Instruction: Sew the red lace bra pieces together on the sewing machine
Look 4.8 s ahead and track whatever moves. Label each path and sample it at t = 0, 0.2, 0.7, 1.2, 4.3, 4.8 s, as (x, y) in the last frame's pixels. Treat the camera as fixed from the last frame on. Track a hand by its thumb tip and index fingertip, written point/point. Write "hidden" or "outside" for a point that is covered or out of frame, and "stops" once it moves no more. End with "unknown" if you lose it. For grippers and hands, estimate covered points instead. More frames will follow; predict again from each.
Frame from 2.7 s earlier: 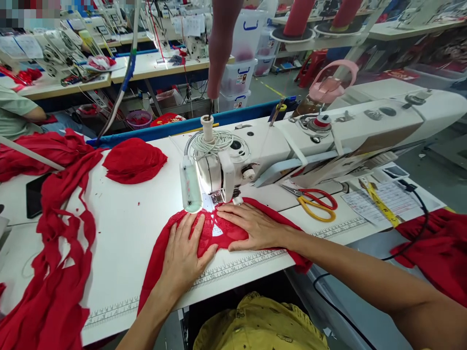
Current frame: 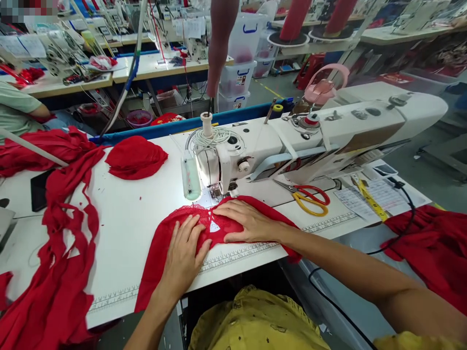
left hand: (207, 237)/(206, 225) (206, 240)/(203, 218) (189, 270)/(195, 260) (196, 272)/(200, 260) (107, 273)/(136, 255) (203, 231)/(210, 220)
right hand: (223, 241)/(211, 215) (230, 245)/(214, 214) (263, 248)/(254, 241) (262, 250)/(252, 244) (320, 199)/(294, 199) (227, 223)/(219, 223)

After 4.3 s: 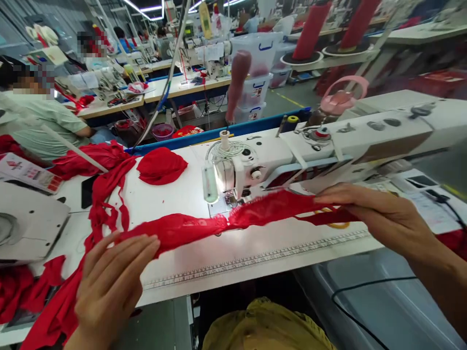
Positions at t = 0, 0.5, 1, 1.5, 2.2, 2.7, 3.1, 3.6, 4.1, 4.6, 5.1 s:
red lace bra piece: (226, 223) (227, 218) (228, 221) (229, 221) (229, 221) (230, 221) (229, 221) (229, 221) (225, 211) (217, 250) (219, 241)
left hand: (144, 258)/(166, 245) (220, 234)/(226, 224) (221, 247)/(221, 214) (218, 245)/(220, 214) (221, 248)/(221, 213) (221, 246)/(220, 214) (221, 247)/(221, 213) (220, 239)/(220, 214) (200, 214)/(201, 214) (196, 247)/(205, 241) (217, 248)/(224, 251)
right hand: (335, 209)/(308, 208) (242, 228)/(234, 228) (247, 240)/(229, 218) (258, 248)/(229, 214) (260, 244)/(229, 214) (262, 244)/(231, 216) (261, 245)/(231, 218) (254, 240)/(233, 220) (265, 228)/(259, 227) (242, 229)/(235, 228) (249, 235)/(239, 235)

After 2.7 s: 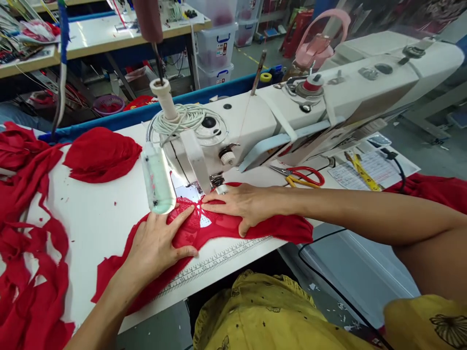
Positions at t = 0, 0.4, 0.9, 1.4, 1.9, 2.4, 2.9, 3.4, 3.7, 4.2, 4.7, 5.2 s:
red lace bra piece: (202, 215) (201, 215) (200, 216) (191, 211) (188, 260) (189, 251) (191, 268) (183, 287) (110, 271) (138, 232) (131, 226) (136, 224)
left hand: (196, 246)/(190, 208) (196, 246)/(191, 208) (192, 239)/(189, 209) (159, 220)/(162, 219) (160, 265)/(170, 255) (187, 259)/(196, 262) (181, 264)/(189, 259) (177, 270)/(181, 275) (68, 272)/(95, 244) (204, 231)/(196, 225) (204, 249)/(195, 220) (204, 230)/(198, 213)
right hand: (240, 233)/(203, 209) (239, 234)/(203, 212) (231, 232)/(205, 215) (242, 224)/(235, 222) (216, 227)/(208, 226) (225, 233)/(213, 237) (208, 262)/(203, 263) (194, 265)/(195, 272) (114, 227)/(105, 227) (196, 212)/(189, 213) (205, 192)/(199, 198) (208, 190)/(196, 193)

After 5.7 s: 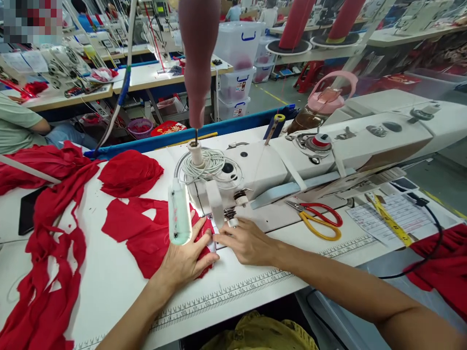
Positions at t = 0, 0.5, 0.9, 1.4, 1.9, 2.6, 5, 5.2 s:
red lace bra piece: (152, 239) (152, 236) (153, 233) (151, 232) (148, 231) (147, 224) (144, 255) (165, 274)
left hand: (215, 251)/(210, 235) (218, 246)/(211, 233) (219, 243)/(213, 228) (222, 242)/(217, 231) (218, 235)/(218, 229) (209, 236)/(213, 232) (201, 240)/(199, 245) (215, 299)/(217, 312)

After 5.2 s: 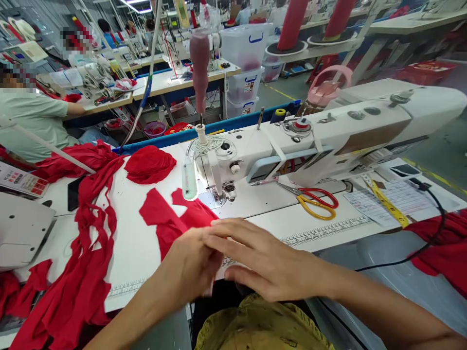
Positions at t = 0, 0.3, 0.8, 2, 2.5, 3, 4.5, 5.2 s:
red lace bra piece: (180, 226) (237, 311) (220, 221) (216, 223) stops
left hand: (216, 246)/(218, 255) (230, 323)/(223, 335) (144, 254)/(164, 240) (211, 249)/(208, 216) (202, 252)/(209, 216) (202, 255)/(208, 216) (210, 236)/(211, 220) (209, 243)/(206, 213)
right hand: (233, 280)/(208, 247) (256, 309)/(243, 307) (305, 215)/(285, 211) (234, 246)/(217, 214) (235, 247)/(215, 213) (236, 248)/(216, 214) (226, 237)/(212, 220) (234, 246)/(215, 212)

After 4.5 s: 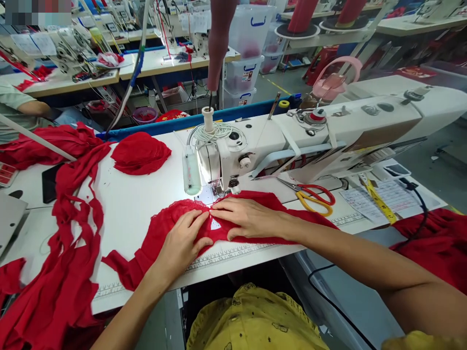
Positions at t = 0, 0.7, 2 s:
left hand: (208, 232)/(209, 215) (206, 239)/(203, 208) (203, 240)/(200, 206)
right hand: (226, 234)/(210, 215) (232, 242)/(213, 207) (233, 240)/(213, 206)

